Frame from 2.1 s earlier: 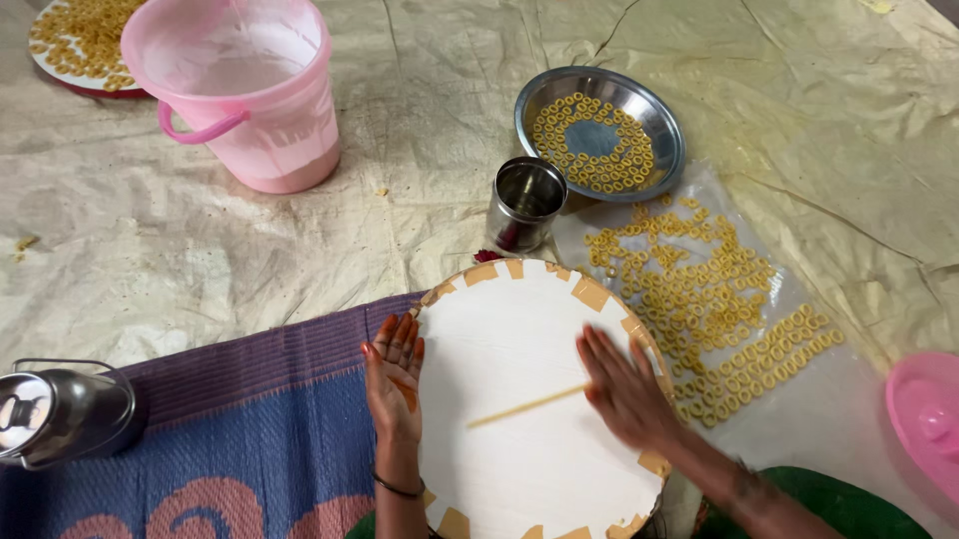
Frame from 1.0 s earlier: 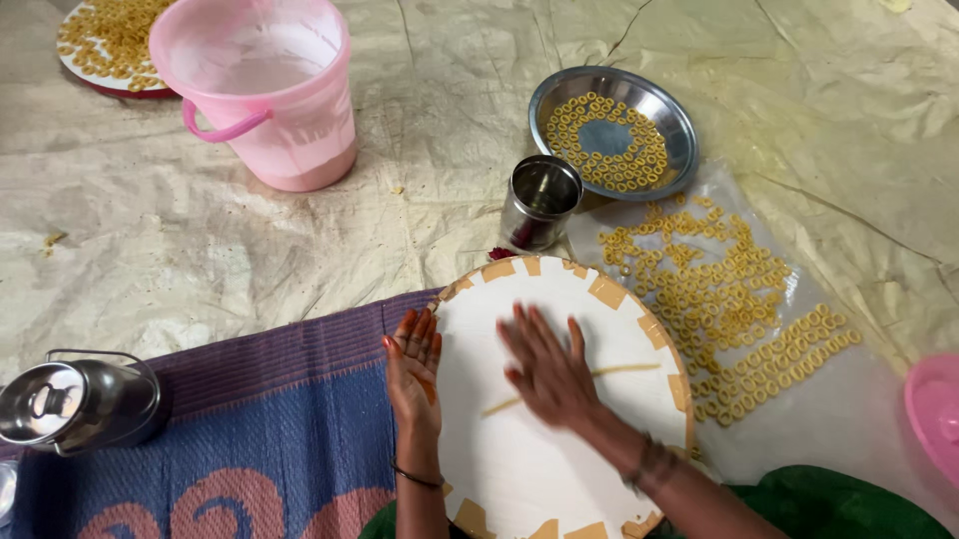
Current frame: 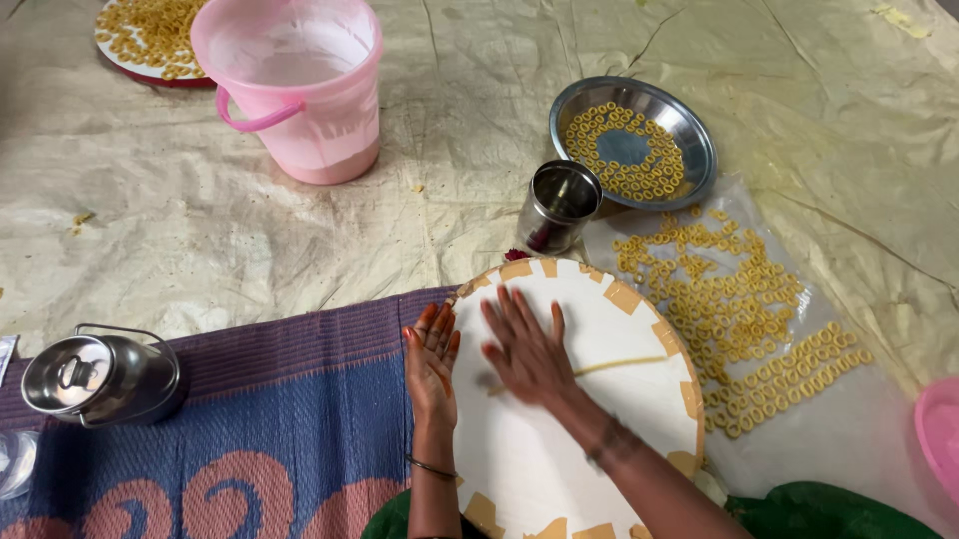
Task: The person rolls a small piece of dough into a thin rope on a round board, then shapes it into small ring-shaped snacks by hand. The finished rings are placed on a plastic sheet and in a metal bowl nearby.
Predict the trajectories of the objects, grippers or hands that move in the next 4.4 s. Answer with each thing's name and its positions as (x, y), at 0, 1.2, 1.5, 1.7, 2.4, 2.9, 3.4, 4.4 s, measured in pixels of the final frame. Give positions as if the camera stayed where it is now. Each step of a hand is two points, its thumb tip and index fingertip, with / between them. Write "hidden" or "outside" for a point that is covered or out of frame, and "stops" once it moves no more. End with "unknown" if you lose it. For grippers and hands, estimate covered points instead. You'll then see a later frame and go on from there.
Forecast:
thin yellow dough rope: (578, 371) (575, 380) (584, 425) (579, 399) (591, 419) (569, 355) (588, 408) (589, 388)
right hand: (484, 345)/(486, 300) (468, 362)/(465, 316) (481, 471)/(481, 404) (470, 403)/(471, 348) (531, 450)/(531, 387) (521, 296)/(523, 253) (577, 425)/(574, 368) (609, 380)/(607, 334)

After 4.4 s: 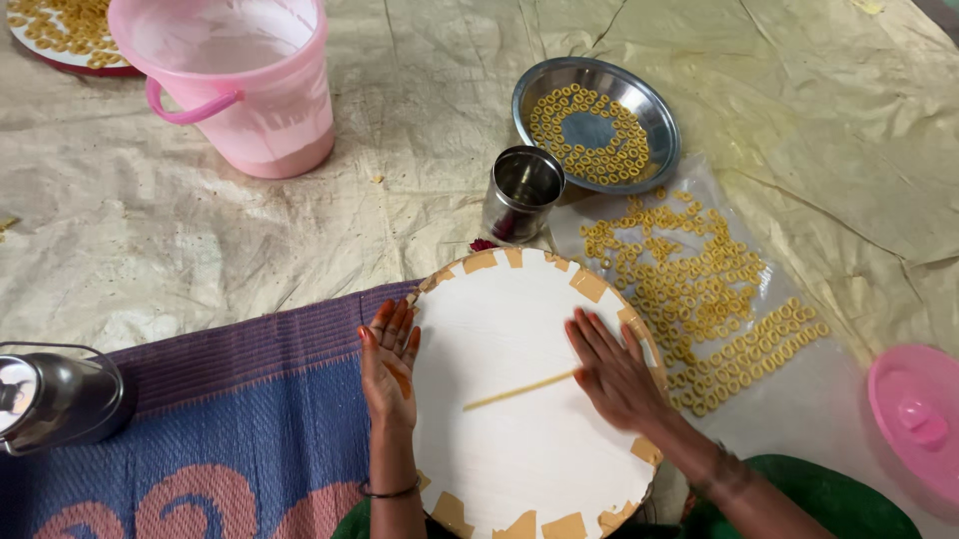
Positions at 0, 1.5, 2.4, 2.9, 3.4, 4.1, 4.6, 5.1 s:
thin yellow dough rope: (557, 379) (548, 373) (543, 384) (539, 372) (538, 362) (517, 351) (506, 356) (494, 363)
left hand: (360, 328)/(389, 303) (362, 327)/(391, 300) (347, 333)/(381, 301) (352, 332)/(382, 301) (379, 322)/(402, 302) (474, 356)/(491, 360) (464, 350)/(475, 343) (462, 344)/(469, 336)
right hand: (577, 370)/(574, 323) (459, 382)/(456, 330) (442, 400)/(437, 349) (437, 361)/(435, 314) (495, 386)/(490, 373) (513, 354)/(507, 344) (495, 356)/(490, 342) (477, 357)/(468, 359)

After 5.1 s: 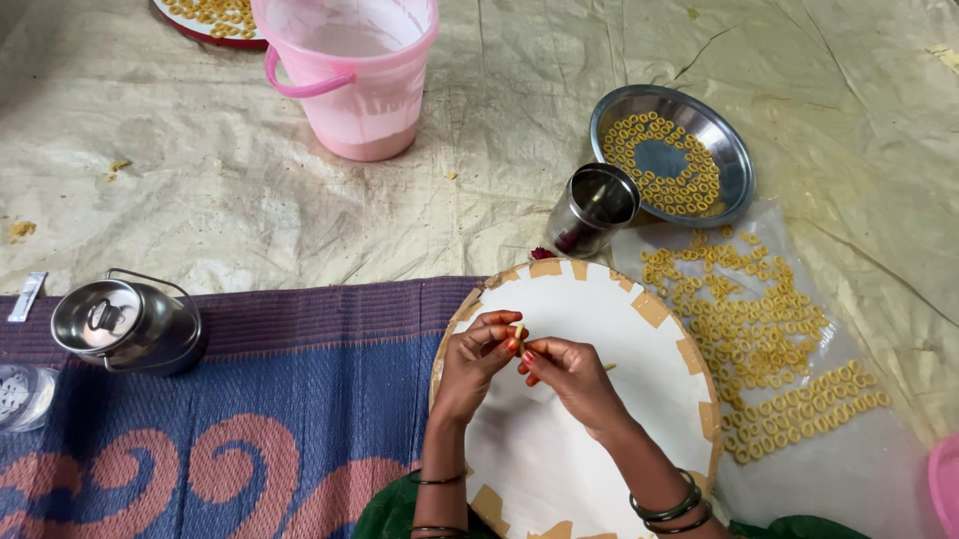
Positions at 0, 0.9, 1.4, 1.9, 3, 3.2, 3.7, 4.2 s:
thin yellow dough rope: (545, 365) (556, 390) (565, 391) (559, 395) (544, 405) stops
small yellow dough ring: hidden hidden (520, 335) (497, 328) (515, 331) (525, 342) (541, 328) (541, 327)
left hand: (516, 342)/(523, 335) (532, 368)/(535, 352) (525, 342)/(527, 344) (500, 334)/(501, 336) (514, 337)/(519, 333) (521, 357)/(522, 345) (494, 331)/(495, 318) (480, 326)/(478, 314)
right hand: (528, 357)/(517, 358) (535, 370)/(530, 375) (551, 356)/(545, 361) (544, 363)/(537, 370) (534, 355)/(525, 332) (538, 356)/(522, 331) (556, 345)/(541, 317) (583, 439)/(555, 417)

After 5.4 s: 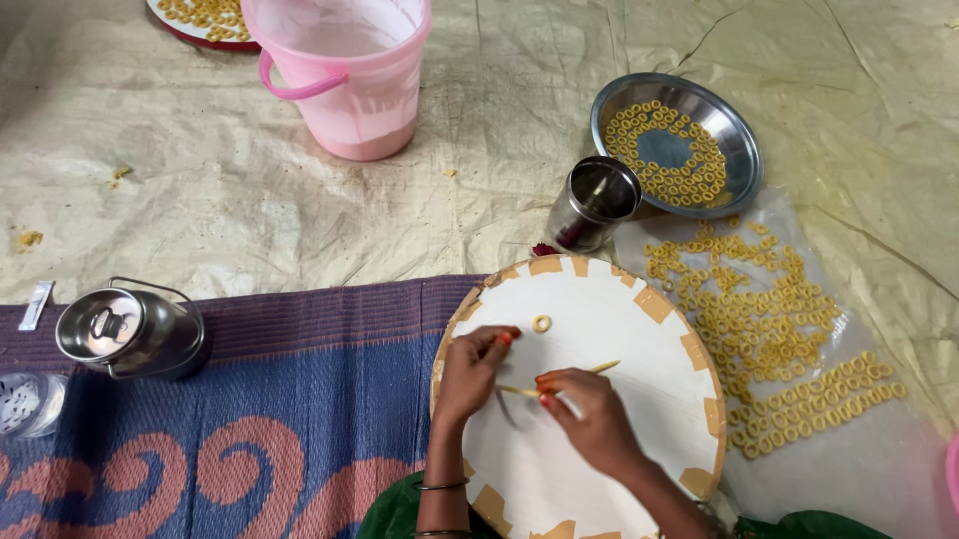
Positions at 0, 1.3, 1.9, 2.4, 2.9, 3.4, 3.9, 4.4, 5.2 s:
thin yellow dough rope: (539, 394) (539, 363) (558, 382) (545, 370) (522, 377) hidden hidden hidden hidden
left hand: (506, 337)/(516, 331) (512, 342)/(524, 338) (524, 353)/(527, 334) (523, 355)/(524, 346) (487, 321)/(496, 323) (478, 326)/(481, 317) (479, 326)/(484, 313) (479, 330)/(482, 323) (472, 323)/(483, 311)
right hand: (544, 401)/(541, 390) (529, 358)/(519, 359) (538, 356)/(529, 363) (534, 356)/(532, 364) (520, 376)/(518, 376) (513, 380)/(514, 366) stops

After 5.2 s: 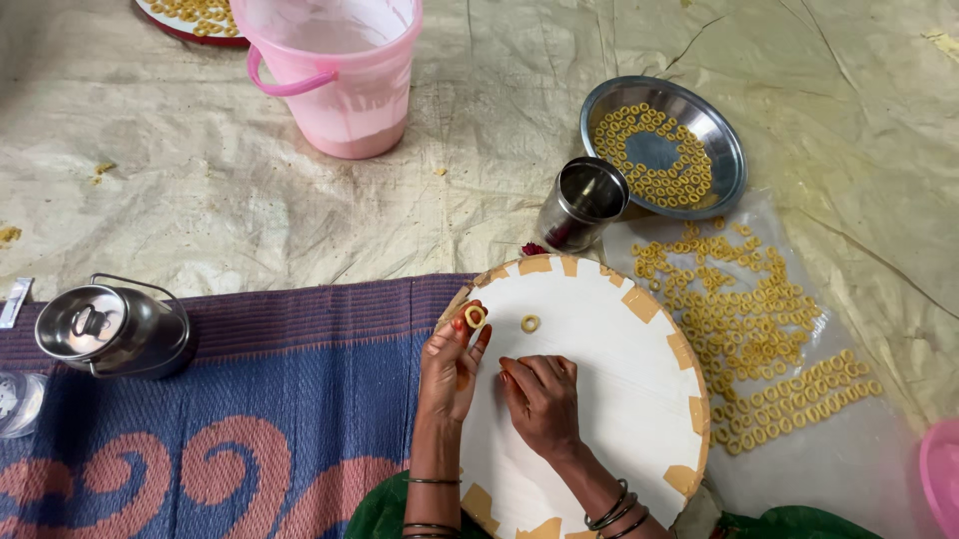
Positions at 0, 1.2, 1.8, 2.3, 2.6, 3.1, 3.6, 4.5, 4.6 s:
thin yellow dough rope: hidden (531, 405) (527, 398) (540, 353) (537, 345) (528, 338) (535, 366) (541, 357) (542, 348)
small yellow dough ring: (474, 316) (561, 312) stops
left hand: (464, 322)/(476, 309) (491, 327)/(493, 318) (486, 325)/(488, 313) (519, 351)/(532, 350) (519, 354)/(536, 345) (506, 340)/(518, 334) (517, 345)/(526, 334) (513, 351)/(514, 342) (509, 341)/(508, 334)
right hand: (506, 374)/(504, 359) (561, 314)/(562, 304) (527, 413)/(526, 400) (561, 361)/(555, 355) (559, 347)/(547, 341) (535, 350)/(524, 342) (522, 358)/(515, 363) (538, 354)/(536, 358) (543, 349)/(545, 349)

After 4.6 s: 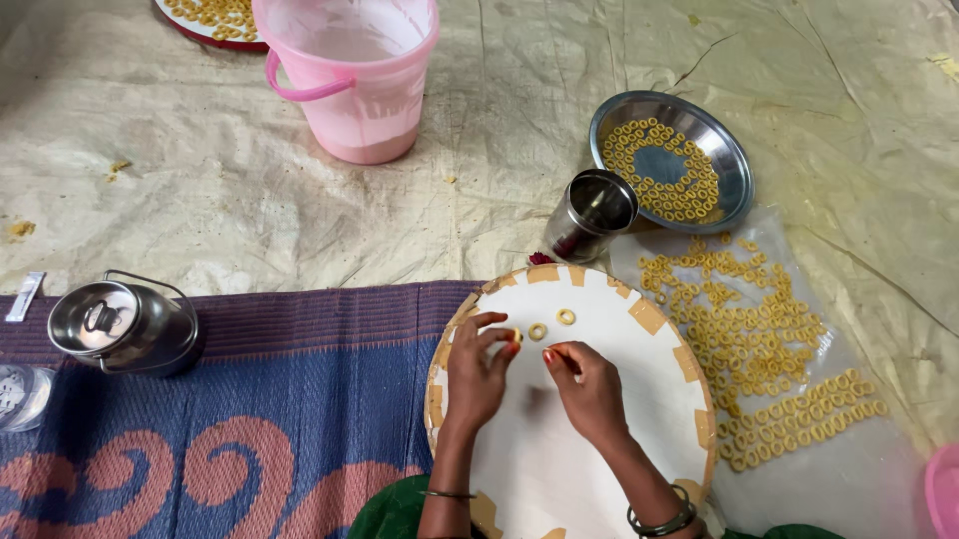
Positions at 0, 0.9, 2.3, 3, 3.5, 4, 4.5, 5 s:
thin yellow dough rope: (547, 355) hidden (536, 385) (547, 387) (547, 387) (577, 388) (564, 385) hidden
small yellow dough ring: (515, 337) (487, 329) (485, 318) (542, 357) (591, 319) stops
left hand: (515, 347)/(514, 340) (487, 336)/(493, 329) (488, 338)/(485, 316) (529, 359)/(530, 355) (502, 338)/(505, 324) (497, 336)/(501, 324) stops
right hand: (548, 356)/(550, 356) (528, 373)/(531, 363) (527, 374)/(529, 359) (552, 356)/(543, 345) (590, 334)/(592, 321) (594, 395)/(595, 386) (536, 322)/(551, 276) (522, 367)/(529, 316)

